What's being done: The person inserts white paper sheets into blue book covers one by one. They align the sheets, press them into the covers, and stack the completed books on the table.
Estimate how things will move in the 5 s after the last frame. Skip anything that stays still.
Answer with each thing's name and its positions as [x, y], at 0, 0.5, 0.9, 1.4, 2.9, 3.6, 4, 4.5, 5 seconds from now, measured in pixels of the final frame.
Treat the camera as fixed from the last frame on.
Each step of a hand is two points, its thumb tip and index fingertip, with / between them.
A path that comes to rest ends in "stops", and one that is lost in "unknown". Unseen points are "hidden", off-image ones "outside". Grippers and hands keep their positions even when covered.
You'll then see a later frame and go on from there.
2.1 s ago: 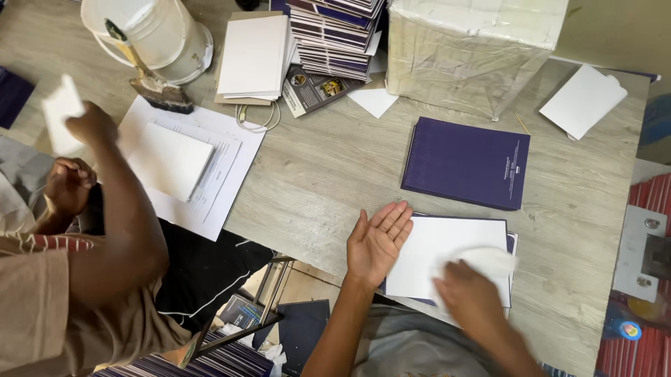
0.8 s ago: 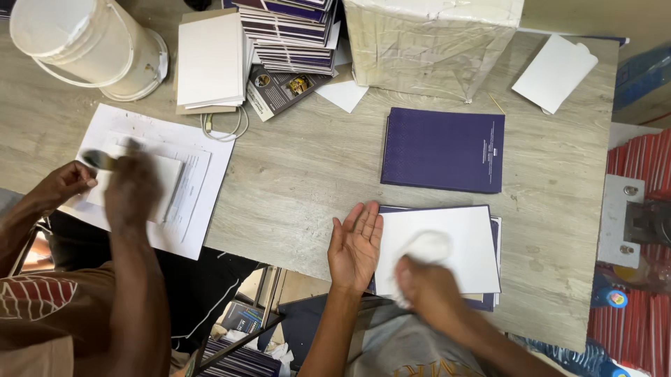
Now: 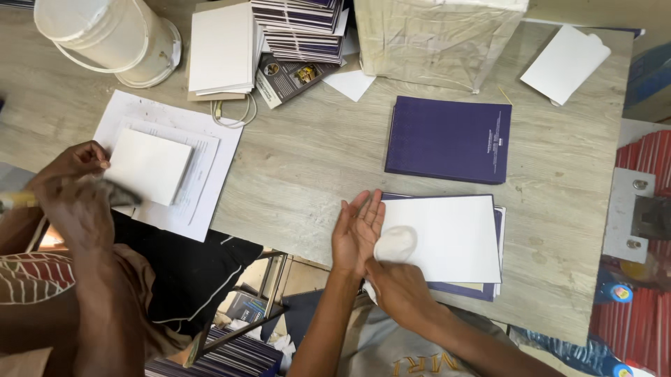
white sock used as a wiping cloth: [393, 246] [546, 292] [533, 272] stops
blue book cover with white lining: [438, 240] [440, 240] [435, 239] [451, 147] [459, 156] [442, 149] stops
stack of lined blue book covers: [449, 139] [449, 139] [449, 139] [449, 139] [460, 146] [440, 149] stops
left hand: [344, 208]/[367, 200] [345, 210]/[368, 199] [388, 232]/[372, 209] [415, 122]/[390, 113] [413, 154]/[404, 137] [453, 130]/[429, 105] [452, 130]/[430, 107] [427, 125]/[395, 104] [393, 141]/[375, 124]
right hand: [372, 281]/[375, 282] [536, 278]/[547, 266] [484, 227]/[497, 209] [491, 140]/[520, 127] [491, 171]/[512, 153] [475, 143]/[513, 134] [465, 99]/[470, 122] [485, 111]/[482, 126] [496, 155]/[487, 153]

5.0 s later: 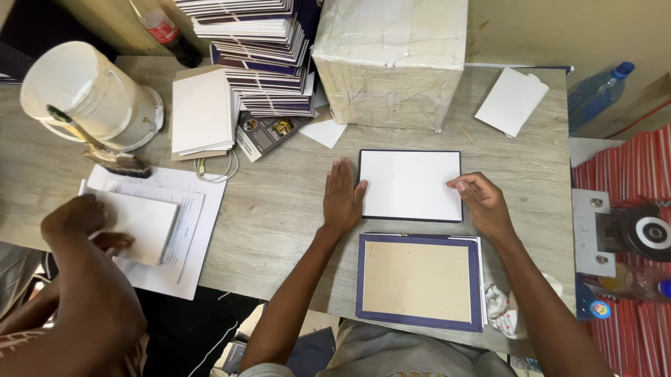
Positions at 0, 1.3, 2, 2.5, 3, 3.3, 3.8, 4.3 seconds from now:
white paper sheet: hidden [266, 199] [392, 330] [446, 341] [420, 287] [418, 281] [424, 294] [431, 300]
blue book cover with cardboard inside: [418, 281] [418, 281] [418, 281] [418, 281] [418, 281] [418, 278] [422, 288] [429, 293]
left hand: [367, 184]/[350, 168] [262, 209]/[267, 210] [380, 300]/[387, 294] [418, 348]/[422, 321] [363, 262]/[364, 264] [372, 262]/[356, 244] [368, 264]/[368, 272] [371, 277]/[369, 261]
right hand: [462, 189]/[454, 187] [560, 236]/[555, 246] [410, 303]/[408, 296] [455, 306]/[463, 308] [472, 270]/[473, 269] [468, 262]/[477, 244] [483, 262]/[487, 256] [493, 259]/[490, 262]

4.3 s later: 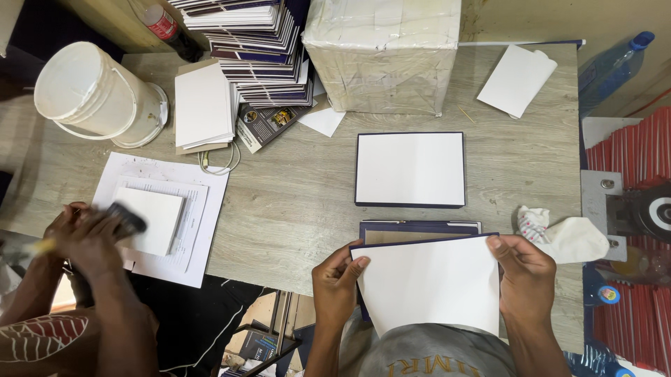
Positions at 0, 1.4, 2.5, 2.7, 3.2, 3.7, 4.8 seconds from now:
white sock used as a wiping cloth: [563, 238] [563, 238] [478, 212] [415, 223] [364, 331] [422, 308] [486, 232]
white paper sheet: [428, 285] [428, 255] [425, 266] [422, 266] [422, 271] [429, 269] [425, 264]
blue book cover with cardboard inside: [426, 279] [427, 255] [425, 266] [420, 265] [418, 273] [426, 270] [421, 262]
left hand: [367, 263]/[365, 247] [369, 283]/[375, 260] [481, 326]/[457, 273] [466, 312]/[457, 292] [473, 330]/[456, 281] [345, 245]/[376, 231] [339, 258]/[352, 245]
right hand: [493, 243]/[491, 246] [494, 287]/[499, 273] [471, 220]/[486, 232] [426, 244]/[423, 246] [365, 360]/[383, 354] [372, 316]/[388, 323] [521, 242]/[507, 230]

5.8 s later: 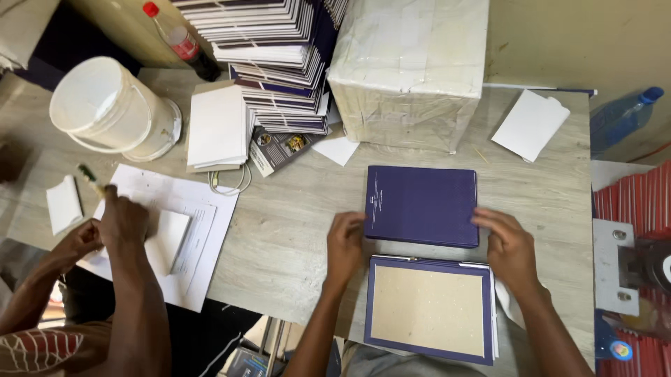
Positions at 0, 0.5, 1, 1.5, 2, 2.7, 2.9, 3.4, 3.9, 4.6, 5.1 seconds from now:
white sock used as a wiping cloth: [507, 302] [507, 302] [507, 302] [507, 302] [507, 302] [507, 302] [507, 302] [507, 302] [507, 302] [529, 290] [539, 295]
stack of lined blue book covers: [421, 207] [428, 205] [431, 198] [431, 200] [429, 189] [425, 199] [423, 217] [423, 204] [420, 198] [403, 204] [414, 376]
blue book cover with cardboard inside: [421, 204] [429, 201] [430, 208] [424, 210] [424, 215] [424, 221] [424, 223] [424, 206] [420, 199] [404, 208] outside
left hand: [357, 238]/[367, 221] [404, 184]/[395, 191] [391, 212]/[380, 195] [392, 218]/[382, 205] [410, 205]/[405, 186] [410, 213]/[404, 195] [413, 220]/[405, 192] [418, 201]/[404, 170] [415, 189]/[408, 174] [379, 226]/[365, 193] [366, 356]/[361, 316]
right hand: [496, 240]/[474, 226] [466, 219]/[467, 206] [468, 228]/[472, 220] [425, 228]/[439, 183] [425, 208]/[442, 185] [429, 215]/[440, 197] [424, 223]/[436, 196] [419, 197]/[423, 173] [418, 199]/[431, 166] [525, 290]/[531, 275] outside/[451, 356]

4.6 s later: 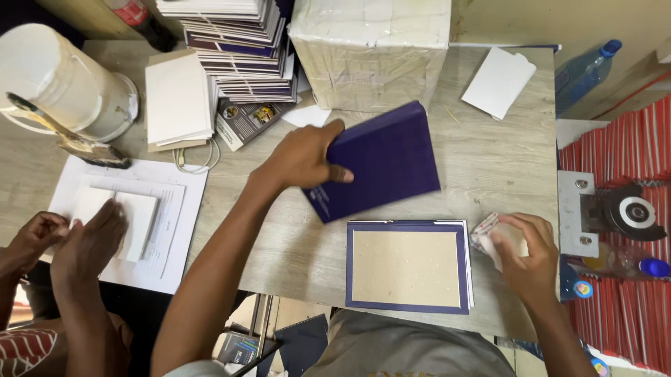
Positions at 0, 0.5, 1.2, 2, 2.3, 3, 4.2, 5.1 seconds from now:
stack of lined blue book covers: [374, 162] [393, 329] [389, 284] [332, 281] [410, 261] [425, 260] [414, 246] [414, 241]
blue book cover with cardboard inside: [375, 168] [393, 334] [389, 286] [331, 287] hidden hidden hidden hidden
stack of unlined blue book covers: [407, 267] [407, 267] [435, 250] [541, 348] [444, 338] [426, 293] [415, 274] [415, 267]
blue book cover with cardboard inside: [406, 267] [406, 267] [435, 250] [536, 357] [443, 345] [424, 309] [413, 287] hidden
left hand: [351, 187]/[334, 154] [345, 315]/[338, 279] [356, 281]/[357, 271] [295, 294]/[286, 279] [357, 285]/[362, 279] [384, 316]/[353, 239] [372, 285]/[357, 231] [384, 276]/[390, 243]
right hand: [496, 240]/[501, 225] [430, 331]/[428, 308] [461, 285]/[466, 281] [563, 372]/[572, 376] [491, 337]/[496, 309] [463, 317]/[478, 260] [442, 289]/[468, 227] [430, 292]/[428, 235]

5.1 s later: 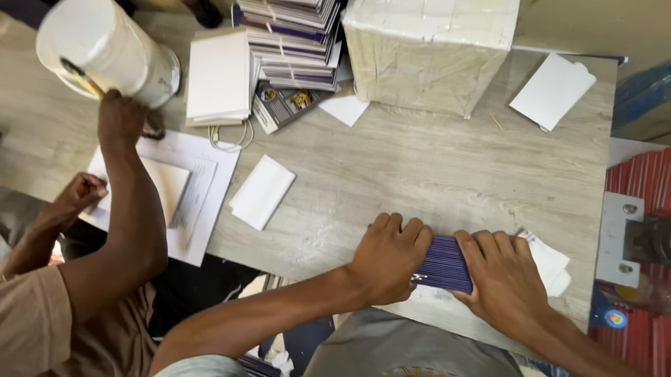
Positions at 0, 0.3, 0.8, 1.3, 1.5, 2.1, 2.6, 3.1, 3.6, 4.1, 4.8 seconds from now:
stack of unlined blue book covers: [442, 276] [438, 281] [427, 284] stops
white paper sheet: [262, 192] [262, 192] [262, 192] [262, 192] [262, 192] [268, 186] [404, 315] [428, 297] [424, 288] [437, 303] [441, 312]
blue book cover with cardboard inside: hidden hidden [426, 283] [425, 281] [425, 280] [427, 280] [427, 280] [427, 280] [428, 280] [440, 294] [443, 304]
left hand: [409, 281]/[421, 249] [409, 287]/[420, 252] [419, 275]/[414, 234] [403, 253]/[365, 213] [394, 247]/[369, 211] [259, 176]/[262, 173] [396, 302]/[400, 297] [367, 261]/[362, 268] [378, 262]/[364, 238] [381, 268]/[379, 251] [371, 268]/[375, 284]
right hand: [453, 305]/[460, 246] [447, 303]/[455, 248] [442, 287]/[439, 238] [456, 267]/[495, 234] [462, 266]/[491, 231] [526, 265]/[538, 242] [429, 308]/[431, 291] [493, 280]/[501, 294] [477, 271]/[498, 251] [517, 278]/[512, 278] [526, 283]/[517, 291]

